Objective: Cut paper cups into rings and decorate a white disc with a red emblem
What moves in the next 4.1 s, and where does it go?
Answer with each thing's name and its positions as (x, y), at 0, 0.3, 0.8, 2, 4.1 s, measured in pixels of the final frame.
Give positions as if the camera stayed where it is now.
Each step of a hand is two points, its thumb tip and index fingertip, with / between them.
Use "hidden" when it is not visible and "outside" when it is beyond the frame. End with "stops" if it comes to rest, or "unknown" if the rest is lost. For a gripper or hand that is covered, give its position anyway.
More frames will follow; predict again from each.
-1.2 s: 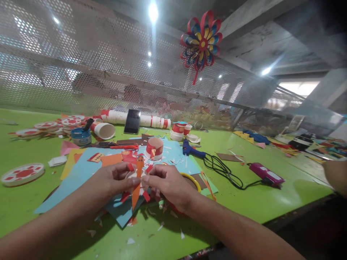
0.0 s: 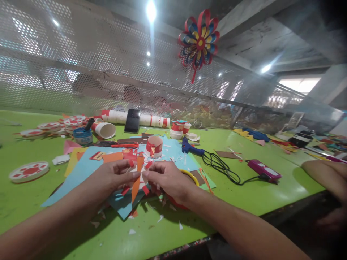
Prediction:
fringed paper cup base with orange paper strip: (138, 176) (138, 176) (138, 175) (132, 169) (132, 171)
blue and red paper turtle: (181, 122) (181, 122) (181, 122) (181, 122) (193, 122)
left hand: (146, 176)/(138, 170) (146, 175)/(138, 170) (146, 175)/(138, 171) (142, 171)/(135, 163) (139, 166)/(130, 161)
right hand: (143, 173)/(147, 181) (143, 174)/(148, 181) (143, 174)/(147, 181) (176, 133)/(177, 141) (202, 117)/(191, 120)

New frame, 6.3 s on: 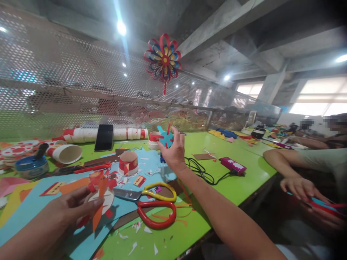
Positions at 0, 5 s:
right hand: (160, 142)/(171, 127) (164, 125)/(164, 131)

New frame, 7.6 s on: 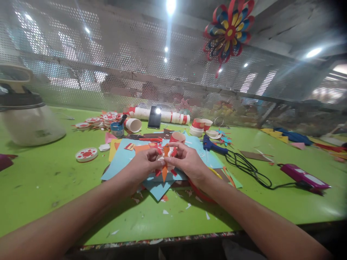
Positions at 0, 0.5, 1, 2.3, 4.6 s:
fringed paper cup base with orange paper strip: (165, 161) (167, 161) (167, 161) (166, 158) (59, 129)
white disc with red emblem: (87, 155) (87, 155) (87, 155) (87, 155) (88, 146)
right hand: (164, 159)/(166, 146) (166, 158)/(167, 146) (166, 158)/(166, 147) (166, 157)/(167, 147) (84, 154)/(85, 147)

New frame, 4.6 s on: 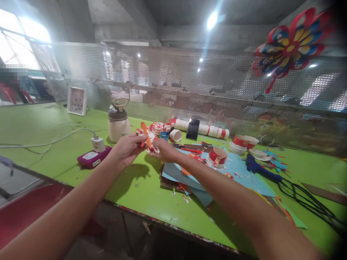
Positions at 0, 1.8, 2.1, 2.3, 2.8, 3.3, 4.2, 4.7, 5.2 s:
fringed paper cup base with orange paper strip: (146, 137) hidden (207, 163) (207, 164) (206, 164) (207, 166) (205, 162) (205, 162) (205, 165)
white disc with red emblem: (153, 149) (239, 163) (239, 165) (234, 165) (220, 164) (214, 166) (210, 167) (208, 166) (212, 165)
right hand: (149, 154)/(149, 149) (219, 173)/(227, 157) (217, 173)/(224, 159) (218, 170)/(224, 159) (218, 171)/(216, 157) (214, 173)/(214, 160) (212, 171)/(210, 160) stops

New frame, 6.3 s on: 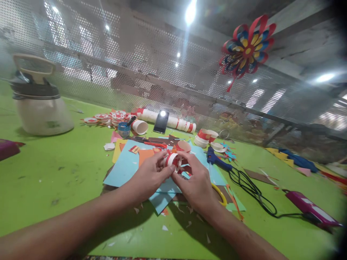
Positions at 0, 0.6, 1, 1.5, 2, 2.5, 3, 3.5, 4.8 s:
fringed paper cup base with orange paper strip: (167, 160) (170, 159) (171, 161) (171, 160) (169, 159) (173, 171) (174, 173) (173, 174) (171, 172)
left hand: (177, 166)/(178, 160) (178, 165)/(176, 152) (175, 158)/(175, 150) (174, 159)/(180, 153) (179, 166)/(179, 162) (175, 158)/(179, 161) (174, 159)/(178, 168) (173, 161)/(174, 174) (170, 161)/(173, 164)
right hand: (173, 170)/(174, 153) (173, 171)/(177, 155) (170, 174)/(176, 156) (173, 173)/(177, 156) (172, 173)/(176, 154) (180, 161)/(178, 163) (179, 165)/(178, 171) (178, 167)/(175, 167) (180, 162)/(180, 163)

